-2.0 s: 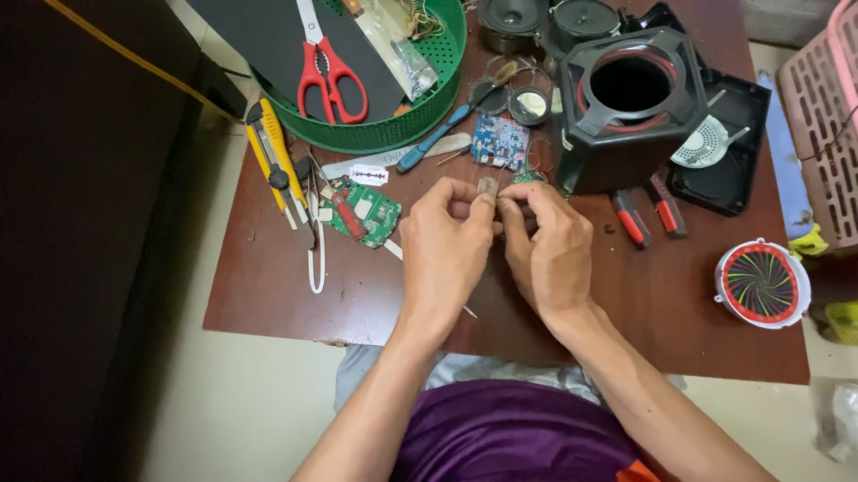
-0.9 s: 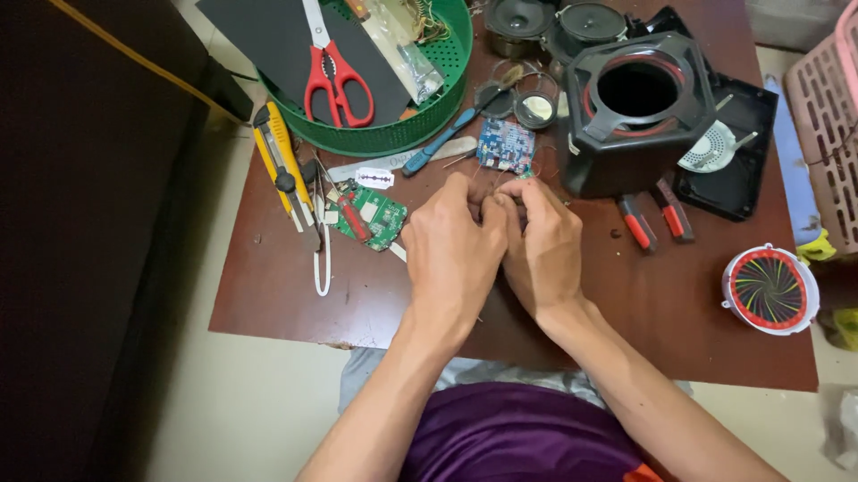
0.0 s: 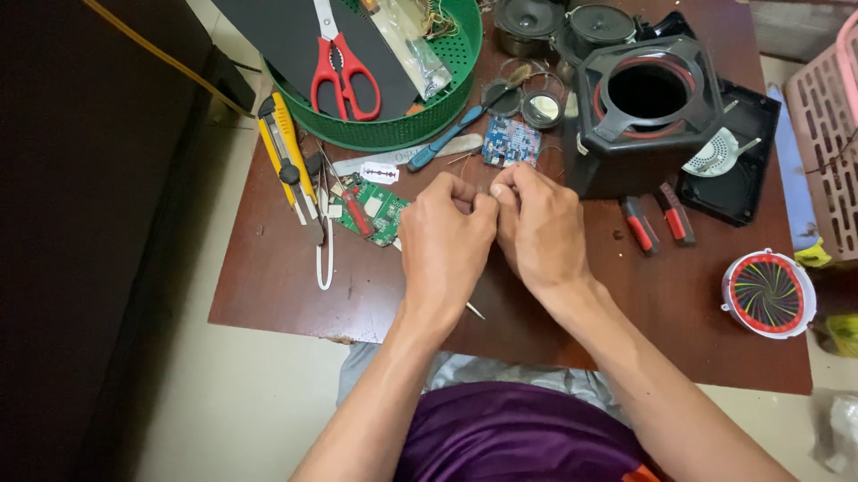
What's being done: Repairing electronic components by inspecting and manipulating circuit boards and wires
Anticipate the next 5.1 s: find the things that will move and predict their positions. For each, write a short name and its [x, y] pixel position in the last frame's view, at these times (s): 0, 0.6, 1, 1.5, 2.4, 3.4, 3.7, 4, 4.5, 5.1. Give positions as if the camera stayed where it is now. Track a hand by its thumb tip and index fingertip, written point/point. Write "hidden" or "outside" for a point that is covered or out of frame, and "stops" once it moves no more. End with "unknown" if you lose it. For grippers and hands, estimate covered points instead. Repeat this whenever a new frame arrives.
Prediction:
double-edge razor blade: hidden hidden hidden hidden [426, 182] [450, 225] stops
small green and brown circuit board with wires: hidden [530, 218] [527, 219] [506, 213] [469, 202] [535, 212] [552, 228] [540, 231] [534, 220] [541, 231]
left hand: [482, 201]/[478, 207] [500, 211]/[490, 220] [497, 208]/[485, 213] [458, 194]/[456, 192] [424, 188]/[422, 183] [536, 226]/[522, 203] [554, 246]/[542, 220] [539, 236]/[539, 208] [536, 227]/[533, 195] [546, 239]/[546, 212]
right hand: [498, 187]/[493, 194] [517, 204]/[513, 204] [506, 209]/[509, 208] [476, 198]/[475, 195] [496, 193]/[496, 193] [560, 204]/[555, 203] [574, 233]/[567, 234] [563, 219]/[556, 227] [550, 221]/[545, 208] [561, 224]/[558, 227]

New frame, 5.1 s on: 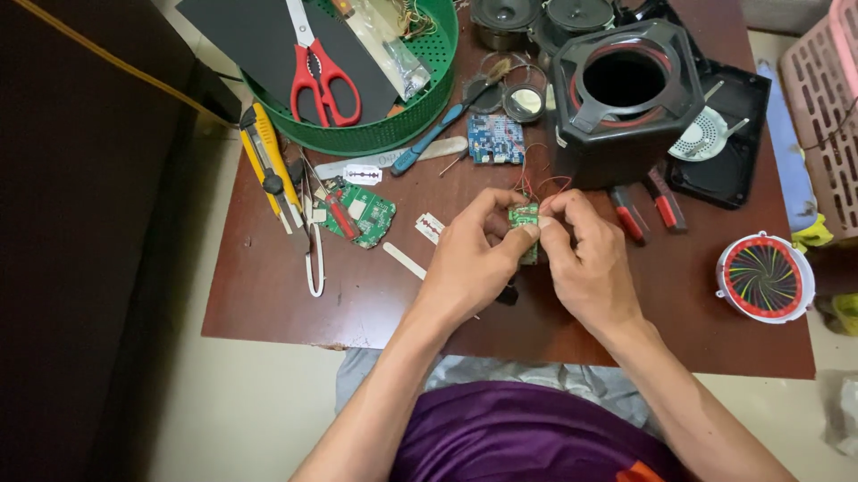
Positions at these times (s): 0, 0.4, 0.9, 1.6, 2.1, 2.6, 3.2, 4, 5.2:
double-edge razor blade: [432, 228] [432, 228] [432, 228] [434, 228] [440, 202] [439, 197] [441, 202] [470, 205] hidden
small green and brown circuit board with wires: [526, 228] [531, 233] [532, 212] [506, 221] [490, 211] [470, 229] [462, 225] [492, 214] [484, 207]
left hand: [530, 236]/[529, 209] [533, 240]/[534, 211] [540, 224]/[530, 188] [445, 243]/[414, 224] [447, 199]/[433, 182] [444, 204]/[431, 188] [445, 213]/[443, 208] [468, 205]/[468, 206] [467, 204]/[463, 204]
right hand: [546, 220]/[544, 222] [556, 230]/[553, 242] [556, 210]/[549, 213] [522, 214]/[526, 221] [493, 208]/[494, 211] [451, 215]/[457, 211] [461, 213]/[458, 204] [497, 195]/[498, 195] [494, 193]/[495, 196]

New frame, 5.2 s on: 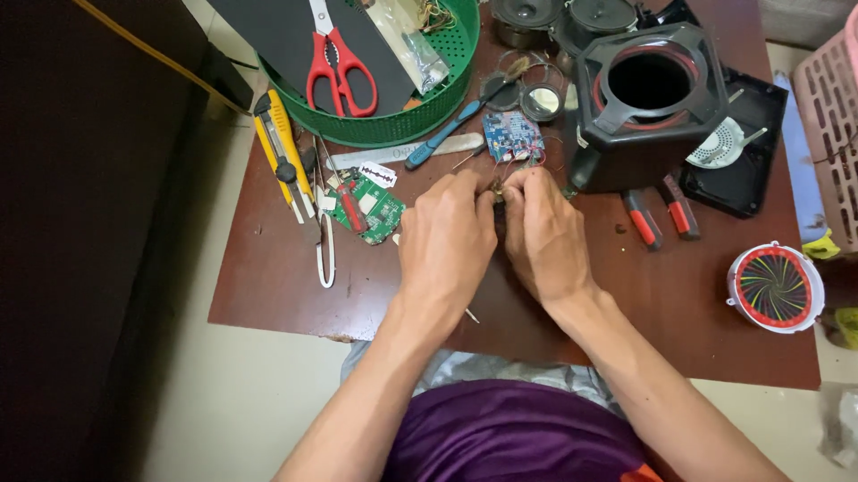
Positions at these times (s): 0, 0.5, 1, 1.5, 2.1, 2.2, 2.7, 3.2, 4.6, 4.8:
small green and brown circuit board with wires: [499, 204] [490, 196] [483, 185] stops
left hand: [482, 199]/[477, 199] [474, 169]/[471, 172] [462, 164]/[460, 167] [473, 171]/[475, 172] [475, 175]/[477, 173] [475, 177]/[476, 175] [477, 181]/[479, 180] [475, 184]/[475, 181] [475, 182]/[473, 181] [467, 175]/[467, 176]
right hand: [509, 189]/[510, 193] [495, 185]/[496, 183] [495, 175]/[497, 173] [494, 188]/[497, 185] [494, 185]/[496, 185] [493, 185]/[497, 185] [497, 183]/[499, 183] [499, 180]/[502, 182] [500, 185]/[500, 182] [494, 187]/[496, 185]

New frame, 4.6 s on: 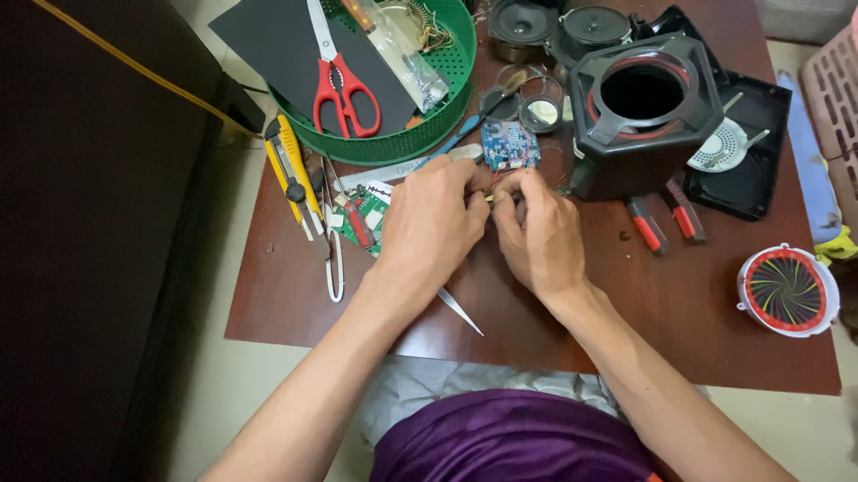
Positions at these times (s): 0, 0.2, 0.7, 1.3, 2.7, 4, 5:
double-edge razor blade: hidden hidden hidden hidden hidden [459, 162] [447, 199]
small green and brown circuit board with wires: [491, 199] [487, 197] [475, 192] [477, 205] [487, 202] [479, 204] [475, 227]
left hand: [476, 196]/[474, 194] [467, 189]/[467, 190] [463, 190]/[464, 188] [468, 208]/[467, 198] [475, 207]/[471, 205] [458, 175]/[459, 170] [445, 212]/[444, 208]
right hand: [500, 197]/[501, 195] [494, 200]/[496, 197] [482, 201]/[484, 181] [482, 204]/[475, 185] [491, 202]/[492, 201] [472, 203]/[472, 198] [487, 218]/[484, 203]

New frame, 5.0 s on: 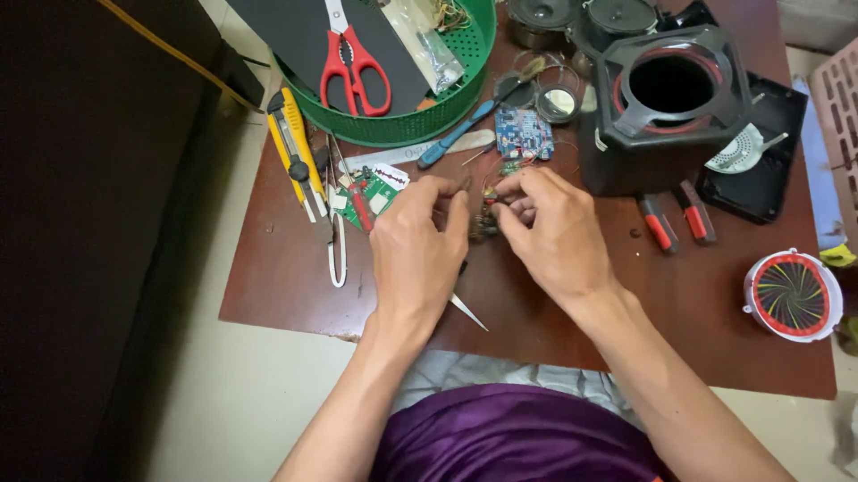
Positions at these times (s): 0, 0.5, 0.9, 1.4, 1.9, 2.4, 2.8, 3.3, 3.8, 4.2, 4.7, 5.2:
double-edge razor blade: [463, 186] [476, 210] [475, 209] [473, 208] [473, 208] [473, 208] [473, 208] hidden hidden hidden hidden hidden
small green and brown circuit board with wires: [487, 217] [527, 206] [533, 210] [560, 215] [549, 203] [537, 187] [542, 189] [572, 219] [566, 221] [566, 230] [567, 239] [566, 230]
left hand: [458, 199]/[457, 195] [475, 218]/[465, 204] [510, 210]/[518, 194] [552, 187]/[561, 183] [530, 194]/[531, 187] [521, 189]/[523, 183] [526, 184]/[529, 178] [518, 175]/[520, 170] [537, 205]/[549, 191] [544, 210]/[556, 201] [547, 207]/[538, 211] [539, 206]/[537, 192]
right hand: [499, 208]/[498, 192] [534, 215]/[533, 198] [533, 212]/[532, 191] [574, 172]/[553, 191] [564, 179]/[543, 200] [552, 177]/[535, 195] [562, 183]/[541, 199] [595, 184]/[546, 183] [582, 189]/[536, 177] [582, 192]/[545, 180] [574, 198]/[546, 187] [584, 194]/[560, 184]

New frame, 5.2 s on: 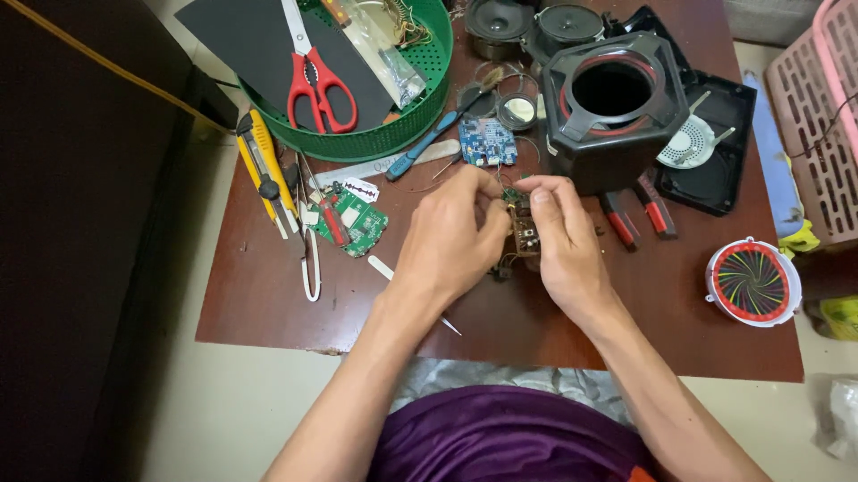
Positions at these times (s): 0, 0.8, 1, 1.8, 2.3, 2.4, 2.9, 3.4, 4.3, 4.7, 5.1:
double-edge razor blade: hidden hidden hidden [451, 216] [519, 191] [518, 189] [498, 178] [501, 199] [497, 189] [495, 187] [488, 199]
small green and brown circuit board with wires: [526, 232] [522, 238] [526, 212] [534, 231] [526, 231] [528, 228] [514, 216] [509, 223] [512, 216] [506, 218] [498, 220]
left hand: [497, 210]/[496, 197] [505, 216]/[501, 225] [496, 202]/[494, 203] [445, 227]/[424, 216] [521, 210]/[523, 202] [521, 208]/[520, 205] [495, 188]/[494, 181] [496, 212]/[493, 204] [495, 205]/[495, 200] [489, 203]/[492, 198] [484, 201]/[485, 194]
right hand: [540, 196]/[519, 188] [535, 202]/[523, 186] [530, 207]/[533, 183] [539, 229]/[553, 201] [515, 211]/[514, 216] [530, 226]/[515, 220] [530, 225]/[517, 227] [516, 220]/[506, 220] [521, 218]/[519, 215] [517, 220]/[515, 221] [509, 222]/[506, 225]

